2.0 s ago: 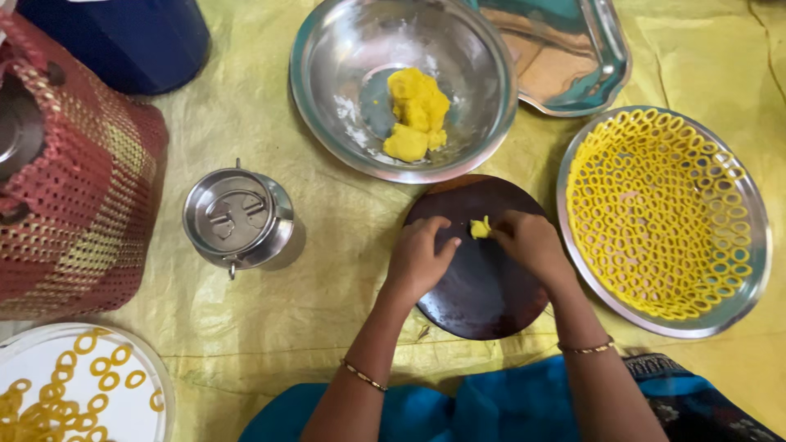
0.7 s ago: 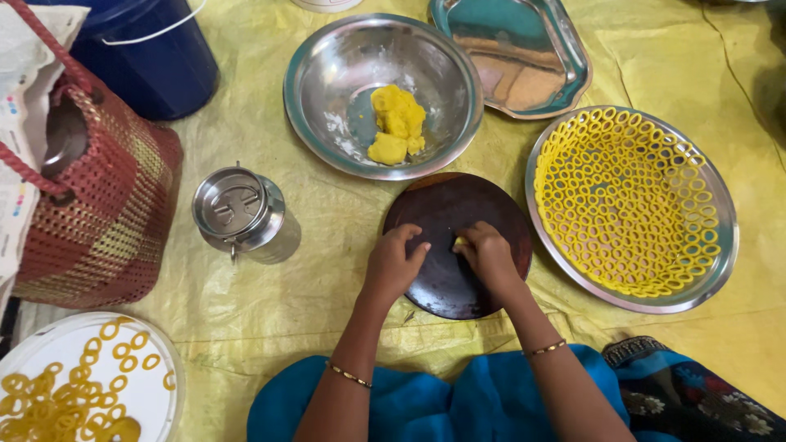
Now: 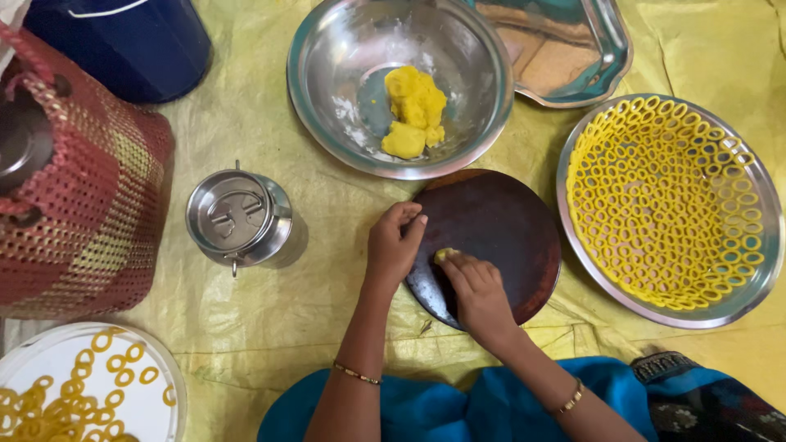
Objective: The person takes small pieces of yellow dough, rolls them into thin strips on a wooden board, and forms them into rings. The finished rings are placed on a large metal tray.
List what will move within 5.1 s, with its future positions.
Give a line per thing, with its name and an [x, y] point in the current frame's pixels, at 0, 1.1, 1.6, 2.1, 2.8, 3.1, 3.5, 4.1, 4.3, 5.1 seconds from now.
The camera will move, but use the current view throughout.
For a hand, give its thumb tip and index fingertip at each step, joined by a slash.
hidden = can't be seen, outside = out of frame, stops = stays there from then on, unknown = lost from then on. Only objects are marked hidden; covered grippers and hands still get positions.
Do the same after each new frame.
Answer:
small piece of yellow dough: [445, 255] hidden hidden hidden hidden hidden hidden hidden [456, 291] [456, 284]
steel bowl with yellow dough: [400, 83] [399, 83] [396, 64] stops
left hand: [424, 217]/[418, 207] [379, 184]/[399, 170] [394, 186]/[397, 174] [398, 197]/[403, 196] [399, 199]/[404, 197] [402, 201]/[406, 198] [404, 202]/[408, 199] [398, 198]/[401, 194] [394, 199]/[399, 195] [384, 196]/[390, 192]
right hand: [458, 284]/[445, 259] [425, 299]/[435, 263] [418, 243]/[431, 200] [410, 329]/[427, 282] [395, 325]/[417, 274] [429, 206]/[465, 171] [397, 291]/[423, 243] [424, 205]/[459, 166] [382, 308]/[401, 256] [389, 313]/[392, 265]

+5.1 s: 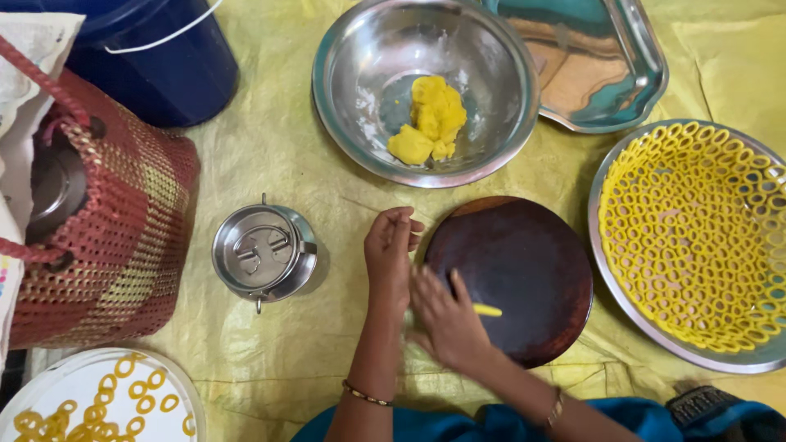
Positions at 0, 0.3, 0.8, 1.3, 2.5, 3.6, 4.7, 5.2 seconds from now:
small piece of yellow dough: [476, 308] [436, 247] [485, 291] hidden [504, 238] [504, 213] [480, 276] [481, 283]
left hand: [406, 218]/[411, 214] [406, 216]/[412, 214] [402, 216]/[409, 212] [414, 219]/[420, 215] [416, 220]/[422, 217] [420, 224]/[425, 221] [413, 223]/[417, 221] [473, 287]/[477, 263]
right hand: [407, 336]/[411, 287] [411, 225]/[408, 188] [407, 280]/[421, 233] [431, 229]/[449, 191] [524, 246]/[516, 232] [488, 198]/[528, 168] [429, 319]/[454, 272] [494, 293]/[500, 280]

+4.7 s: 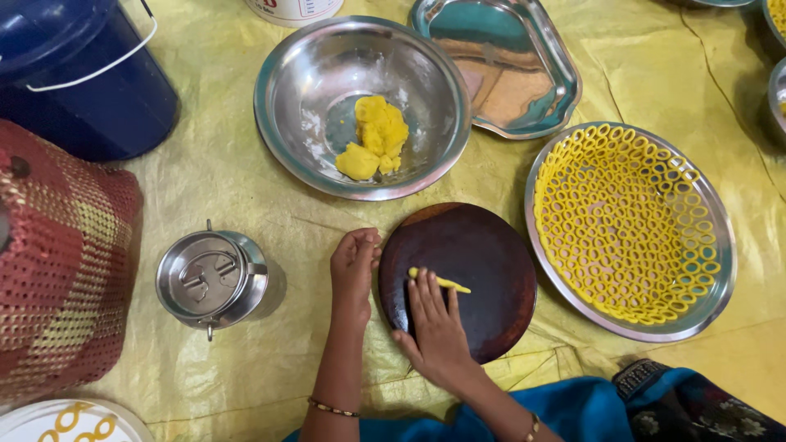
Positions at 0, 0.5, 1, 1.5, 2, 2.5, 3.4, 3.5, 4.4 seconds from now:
small piece of yellow dough: [440, 281] [442, 288] [439, 263] [435, 246] [432, 231] [412, 262] hidden hidden [462, 307]
left hand: [370, 237]/[375, 234] [435, 293]/[436, 269] [440, 279]/[446, 264] [391, 239]/[390, 231] [382, 234]/[384, 227] [374, 238]/[378, 234] [372, 235]/[369, 228] [379, 235]/[374, 224] [389, 236]/[384, 225]
right hand: [395, 330]/[414, 280] [455, 296]/[459, 283] [460, 277]/[447, 254] [407, 266]/[432, 235] [437, 200]/[455, 175] [395, 262]/[430, 230] [378, 259]/[375, 219] [366, 243]/[353, 216] [490, 361]/[483, 310]

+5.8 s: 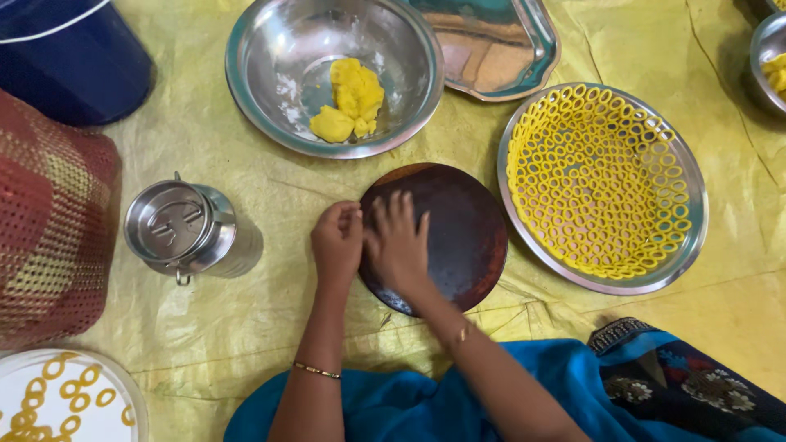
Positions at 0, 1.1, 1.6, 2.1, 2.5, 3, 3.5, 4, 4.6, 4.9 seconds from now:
small piece of yellow dough: hidden hidden [435, 304] [425, 283] [417, 268] [407, 249] [429, 221] [426, 288] [436, 233] [428, 287]
left hand: [357, 211]/[357, 204] [378, 210]/[377, 203] [369, 209]/[368, 203] [376, 209]/[374, 203] [381, 214]/[380, 208] [386, 215]/[385, 210] [386, 215]/[384, 208] [388, 220]/[387, 213] stops
right hand: [365, 233]/[381, 197] [414, 203]/[447, 170] [381, 335]/[405, 283] [405, 189]/[437, 149] [386, 303]/[403, 251] [394, 247]/[416, 203] [427, 189]/[445, 151] [408, 318]/[429, 271] [442, 208]/[466, 172] [412, 322]/[435, 273]

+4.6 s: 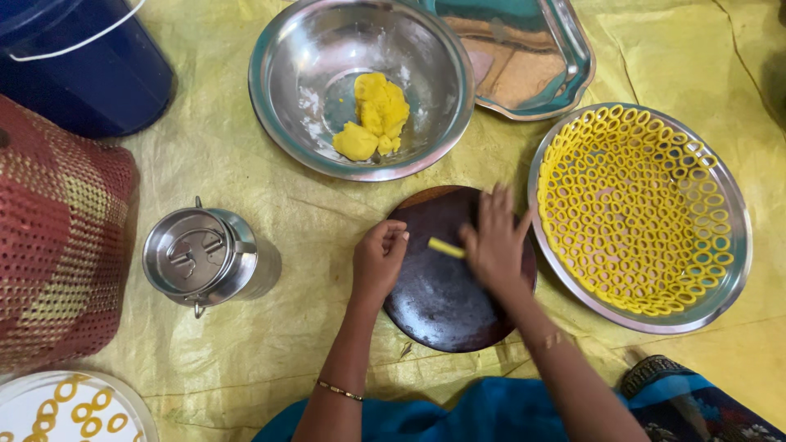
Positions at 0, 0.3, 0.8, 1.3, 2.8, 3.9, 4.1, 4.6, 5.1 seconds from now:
small piece of yellow dough: [454, 250] [445, 308] [456, 233] [452, 290] [471, 260] [464, 306] [459, 289] [454, 284] [445, 259]
left hand: [406, 233]/[403, 225] [410, 237]/[407, 229] [411, 234]/[407, 226] [412, 235]/[407, 225] [407, 228]/[401, 218] [382, 210]/[381, 205] [374, 206]/[377, 203] [359, 208]/[369, 198] [352, 207]/[363, 199]
right hand: [462, 225]/[488, 189] [428, 344]/[454, 294] [453, 197]/[482, 158] [414, 300]/[445, 256] [417, 238]/[438, 194] [386, 351]/[394, 288] [376, 289]/[390, 238] [372, 319]/[369, 267] [352, 236]/[351, 193]

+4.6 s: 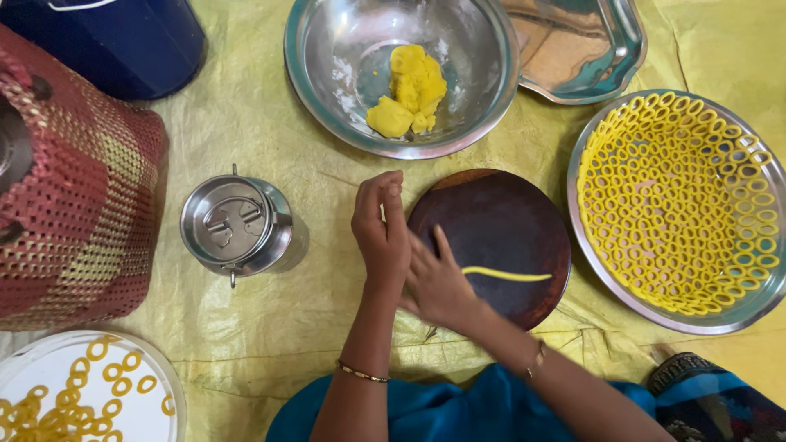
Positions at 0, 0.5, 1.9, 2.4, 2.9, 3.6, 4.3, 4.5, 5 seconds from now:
small piece of yellow dough: [476, 270] [468, 244] [466, 241] [476, 242] [499, 245] [488, 242] [509, 258] [510, 227] [497, 231]
short strip of yellow dough: hidden hidden hidden hidden [430, 221] [438, 121] stops
left hand: [389, 186]/[399, 177] [383, 185]/[393, 177] [447, 250]/[444, 213] [444, 250]/[440, 247] [416, 207]/[429, 208] [413, 198]/[417, 194] [419, 206]/[422, 201] [404, 194]/[410, 192] [391, 191]/[400, 188]
right hand: [391, 300]/[390, 248] [374, 216]/[376, 172] [468, 218]/[493, 177] [453, 246]/[451, 233] [445, 239]/[457, 209] [482, 143]/[490, 125] [430, 229]/[457, 184] [427, 205]/[457, 157] [406, 343]/[403, 283]

